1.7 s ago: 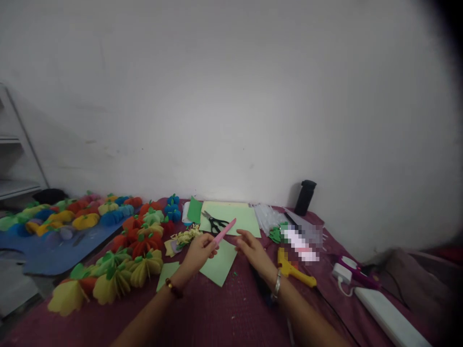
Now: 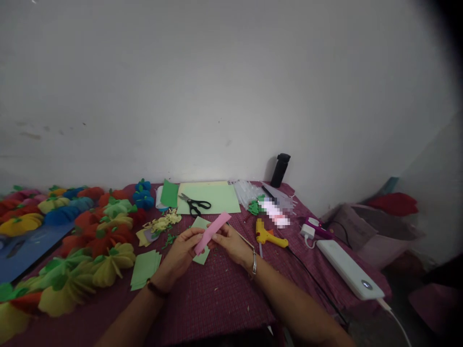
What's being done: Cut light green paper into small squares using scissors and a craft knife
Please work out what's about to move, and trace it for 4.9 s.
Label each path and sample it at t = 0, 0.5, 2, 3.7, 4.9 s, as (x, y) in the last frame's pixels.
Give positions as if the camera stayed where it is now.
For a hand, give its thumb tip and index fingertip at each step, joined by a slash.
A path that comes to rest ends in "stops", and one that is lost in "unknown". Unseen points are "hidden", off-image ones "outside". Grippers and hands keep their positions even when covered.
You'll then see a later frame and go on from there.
pink folded paper strip: (212, 232) (211, 232) (218, 230) (160, 228) hidden
black scissors: (194, 203) (194, 203) (194, 203) (194, 203) (217, 199)
left hand: (203, 236)/(203, 232) (205, 237)/(206, 234) (207, 239)/(208, 241) (162, 219)/(164, 219) (188, 206)/(185, 210)
right hand: (212, 236)/(211, 231) (211, 238)/(209, 230) (227, 217)/(225, 220) (214, 214)/(211, 213) (217, 205)/(216, 200)

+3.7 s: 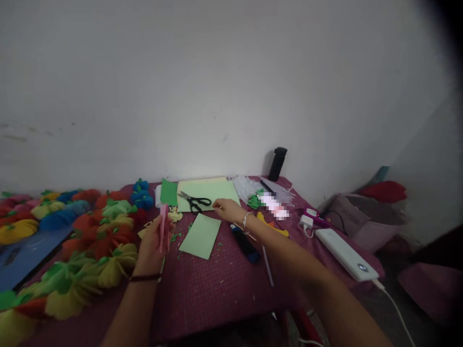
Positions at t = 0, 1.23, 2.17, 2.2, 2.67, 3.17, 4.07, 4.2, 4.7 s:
pink folded paper strip: (163, 227) hidden (206, 184) (206, 185) (198, 193) stops
black scissors: (194, 201) (217, 197) (221, 185) (221, 185) (225, 186) stops
light green paper sheet: (200, 236) (200, 236) (200, 236) (200, 236) (202, 235) (199, 229) (208, 242) (207, 242) (207, 247)
left hand: (164, 219)/(166, 219) (189, 205)/(186, 208) (209, 185)/(205, 177) (209, 187)/(206, 180) (204, 236)/(212, 226) unknown
right hand: (216, 211)/(212, 210) (217, 202)/(216, 197) (226, 189)/(227, 185) (226, 190)/(226, 186) (224, 200)/(221, 194) (208, 224)/(206, 227) (216, 223)/(214, 228) (215, 223)/(213, 228) (212, 227)/(210, 233)

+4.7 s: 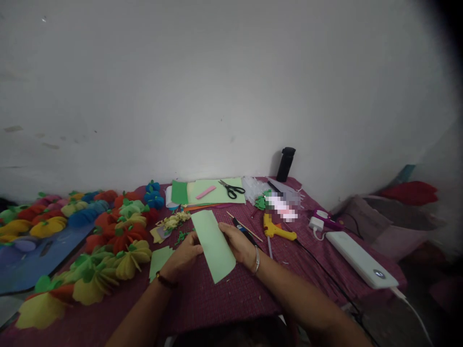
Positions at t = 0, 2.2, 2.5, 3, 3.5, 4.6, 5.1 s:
black scissors: (231, 189) (222, 187) (225, 225) (223, 237) (228, 230) stops
light green paper sheet: (213, 245) (183, 218) (184, 215) (182, 214) (189, 220) (188, 214) (189, 215)
left hand: (211, 250)/(215, 239) (184, 227)/(175, 214) (174, 217)/(180, 208) (175, 218)/(181, 210) (191, 223)/(188, 217) (190, 220)/(188, 215) (189, 218)/(188, 218)
right hand: (218, 226)/(216, 231) (225, 192)/(227, 185) (241, 230)/(228, 216) (237, 238)/(224, 239) (242, 232)/(227, 233) (245, 234)/(227, 233) (244, 235)/(228, 235)

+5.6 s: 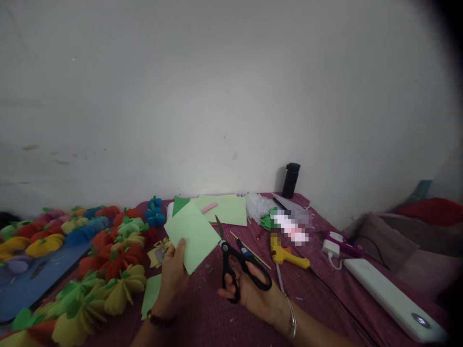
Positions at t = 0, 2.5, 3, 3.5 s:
black scissors: (233, 255) (236, 208) (240, 212) (240, 212)
light green paper sheet: (192, 236) (73, 308) (181, 245) (180, 238)
black and blue craft knife: (247, 254) (247, 254) (241, 270) (240, 250)
left hand: (189, 239)/(187, 239) (91, 266)/(146, 253) (180, 252)/(177, 244) (171, 234)/(178, 232)
right hand: (248, 265)/(232, 261) (236, 214)/(238, 211) (243, 266)/(244, 253) (242, 252)/(238, 242)

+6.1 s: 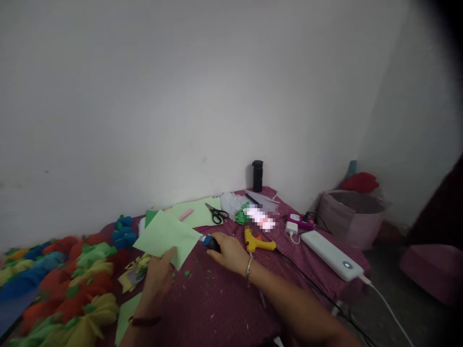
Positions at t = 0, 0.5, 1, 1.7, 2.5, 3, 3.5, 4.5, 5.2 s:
light green paper sheet: hidden hidden (169, 233) (171, 233) (174, 234) (183, 236) (182, 247) (191, 258) (196, 263)

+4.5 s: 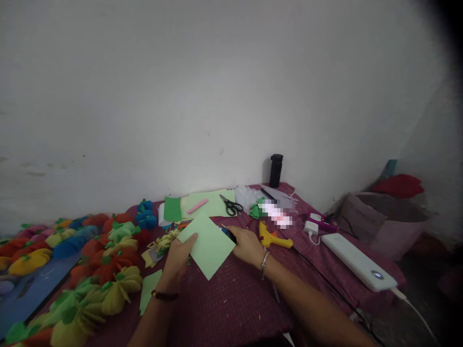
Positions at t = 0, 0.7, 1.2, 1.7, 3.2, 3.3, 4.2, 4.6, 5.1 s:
light green paper sheet: (207, 245) (212, 250) (207, 254) (153, 238) (213, 241) (213, 241) (215, 242) (218, 240) (219, 240)
black and blue craft knife: (230, 235) (231, 235) (236, 225) (235, 236) hidden (257, 245) stops
left hand: (200, 235)/(198, 231) (206, 237)/(205, 235) (198, 238)/(197, 234) (146, 233)/(148, 227) (208, 242)/(208, 236) (206, 244)/(206, 237) (210, 244)/(211, 235) (208, 241)/(214, 233) (205, 235)/(217, 230)
right hand: (226, 242)/(223, 232) (227, 239)/(224, 231) (232, 229)/(233, 224) (235, 238)/(235, 231) (230, 233)/(227, 217) (222, 250)/(217, 235) (222, 240)/(221, 239) (225, 237)/(224, 234) (226, 237)/(227, 238)

